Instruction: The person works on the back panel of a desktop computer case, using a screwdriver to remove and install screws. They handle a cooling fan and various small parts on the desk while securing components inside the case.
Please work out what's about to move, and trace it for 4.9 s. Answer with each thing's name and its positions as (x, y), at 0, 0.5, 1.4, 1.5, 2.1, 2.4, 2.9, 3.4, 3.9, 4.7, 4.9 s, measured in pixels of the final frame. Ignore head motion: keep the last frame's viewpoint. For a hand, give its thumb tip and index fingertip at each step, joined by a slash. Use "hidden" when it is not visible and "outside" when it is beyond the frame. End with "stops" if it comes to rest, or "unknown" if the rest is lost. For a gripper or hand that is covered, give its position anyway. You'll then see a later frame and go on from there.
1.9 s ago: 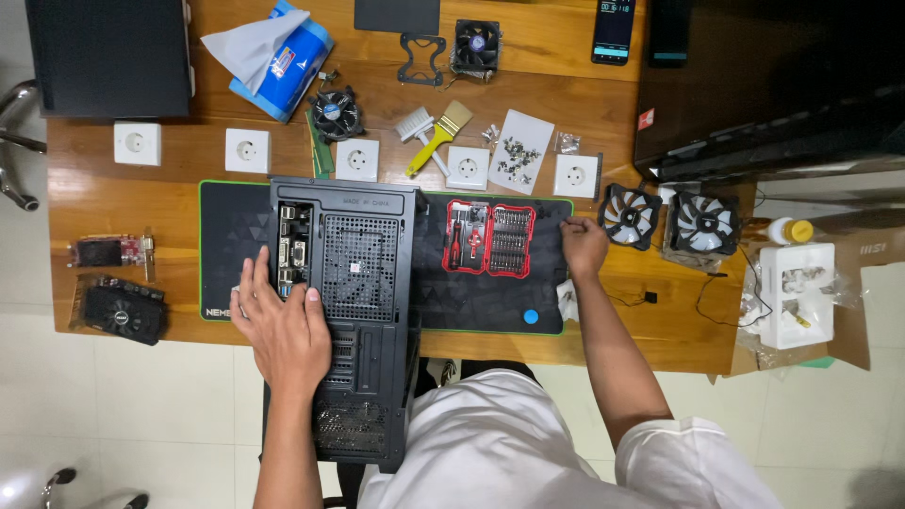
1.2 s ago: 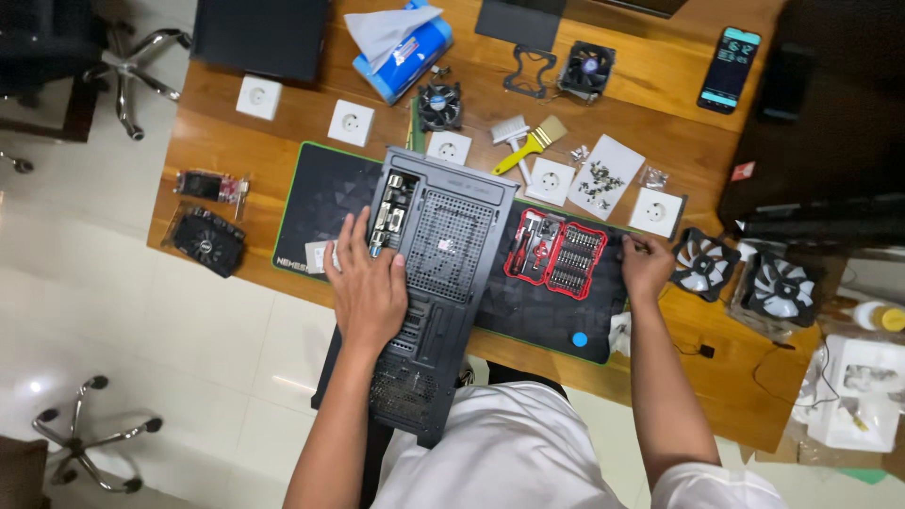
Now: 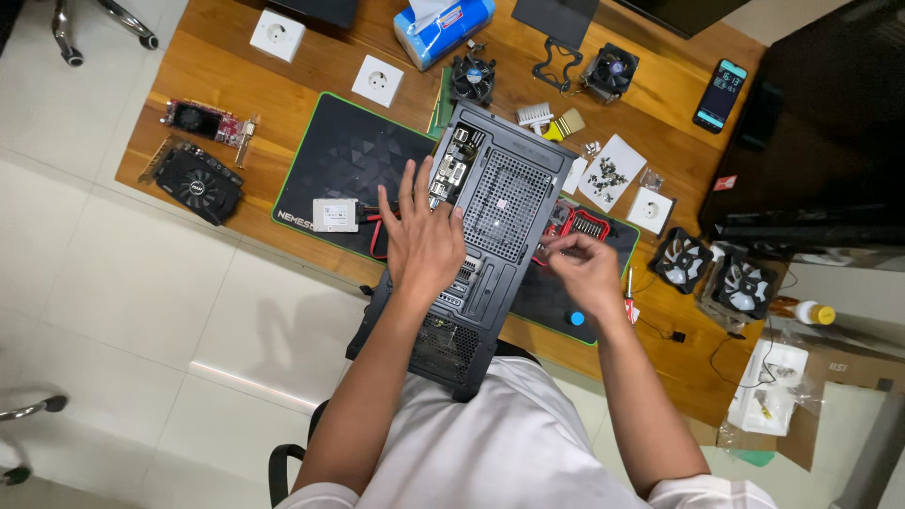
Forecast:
small screw: (544, 250) (544, 243) hidden hidden hidden hidden hidden hidden hidden (512, 174) (485, 154)
left hand: (458, 209)/(451, 213) (463, 209)/(452, 211) (540, 261)/(482, 184) (540, 264)/(488, 184) (528, 223)/(475, 167) (462, 219)/(467, 173) (464, 224)/(466, 175) stops
right hand: (548, 257)/(547, 246) (547, 244)/(546, 244) (544, 241)/(546, 243) (542, 241)/(544, 243) (543, 242)/(546, 245) (540, 241)/(543, 244) (542, 240)/(544, 242) (543, 240)/(544, 242) (546, 240)/(546, 242) (513, 182)/(511, 172) (489, 161)/(486, 156)

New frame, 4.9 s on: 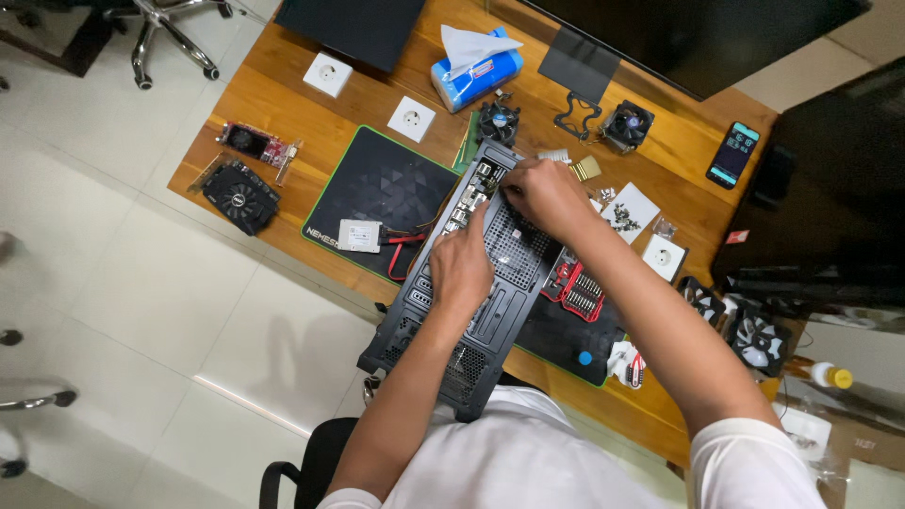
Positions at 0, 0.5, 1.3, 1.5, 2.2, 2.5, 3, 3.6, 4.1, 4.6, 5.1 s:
left hand: (478, 256)/(482, 204) (477, 258)/(480, 204) (477, 258)/(479, 203) (475, 259)/(478, 203) (473, 258)/(478, 204) (474, 257)/(478, 204) (475, 256)/(478, 203) (476, 255)/(480, 204) (476, 246)/(484, 203) (482, 232)/(493, 201) (482, 234)/(492, 208)
right hand: (507, 194)/(504, 190) (513, 194)/(514, 194) (512, 197)/(508, 194) (512, 199)/(506, 197) (509, 195)/(506, 194) (506, 196)/(504, 192) (504, 195)/(505, 193) (517, 190)/(513, 184) (594, 237)/(599, 233) (520, 296)/(521, 275) (559, 298)/(557, 290)

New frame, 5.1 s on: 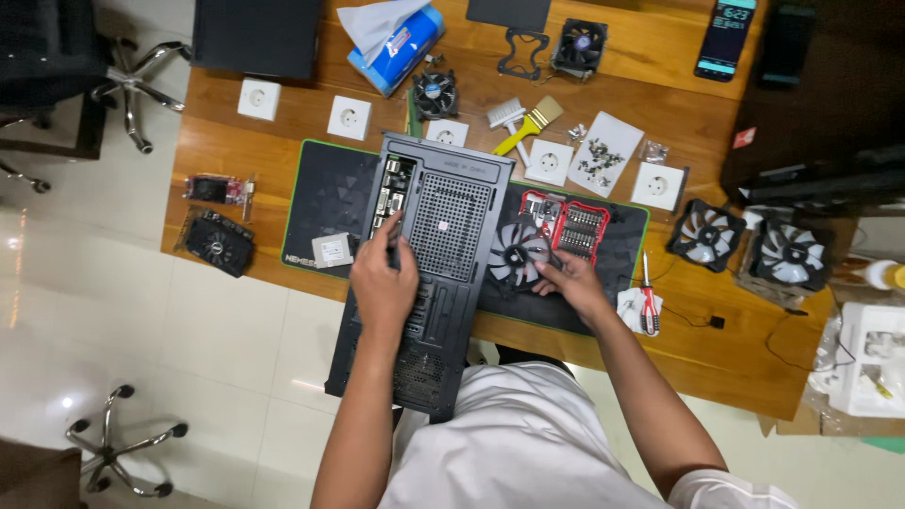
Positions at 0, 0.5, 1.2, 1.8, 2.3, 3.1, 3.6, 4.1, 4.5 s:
black case fan with white blades: (518, 256) (572, 259) (574, 262) (587, 286) (583, 263) hidden hidden hidden hidden
left hand: (401, 242)/(400, 214) (522, 282)/(519, 262) (549, 281)/(537, 246) (546, 295)/(518, 247) (544, 283)/(534, 247) (396, 224)/(393, 201) (405, 214)/(405, 195) (405, 212)/(405, 191) (421, 192)/(415, 180)
right hand: (538, 266)/(538, 256) (582, 286)/(599, 265) (606, 311)/(639, 249) (630, 288)/(617, 261) (615, 280)/(608, 255) (493, 227)/(487, 205) (491, 211)/(464, 210) (497, 205)/(466, 205) (508, 193)/(458, 194)

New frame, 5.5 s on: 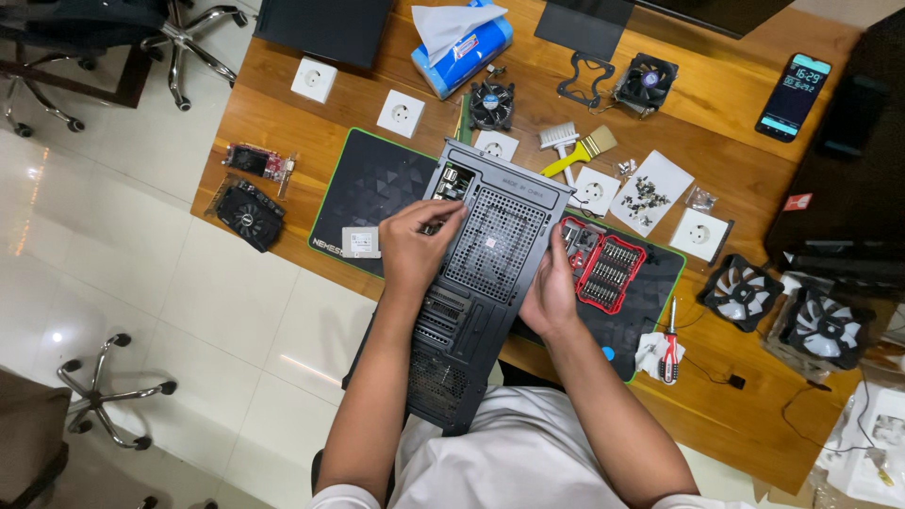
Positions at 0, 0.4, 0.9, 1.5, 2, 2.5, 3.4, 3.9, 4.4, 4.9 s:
small screw: (465, 206) (474, 205) (480, 194) (478, 192) (477, 192) (479, 193) hidden hidden hidden hidden
left hand: (465, 210)/(466, 201) (473, 209)/(478, 202) (479, 200)/(480, 190) (474, 196)/(480, 190) (472, 197)/(476, 192) (475, 198)/(473, 194) (469, 198)/(465, 197) (470, 191)/(466, 189) (473, 190)/(470, 190) (476, 194)/(474, 194)

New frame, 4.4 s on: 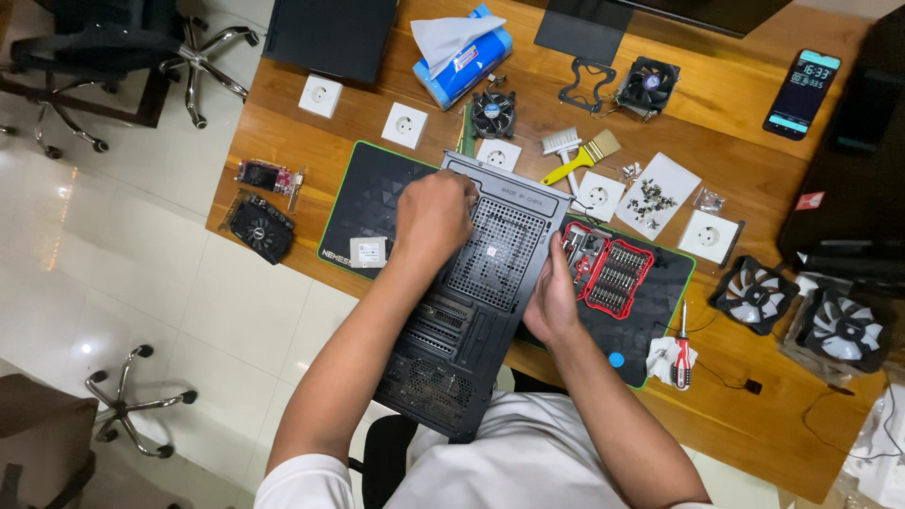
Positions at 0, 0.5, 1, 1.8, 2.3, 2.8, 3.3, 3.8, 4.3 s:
right hand: (567, 243)/(534, 234) (563, 237)/(526, 227) (569, 240)/(538, 231) (566, 237)/(533, 226) (563, 234)/(526, 222) (566, 239)/(532, 228) (561, 233)/(519, 222) (566, 238)/(533, 228) (566, 240)/(535, 230)

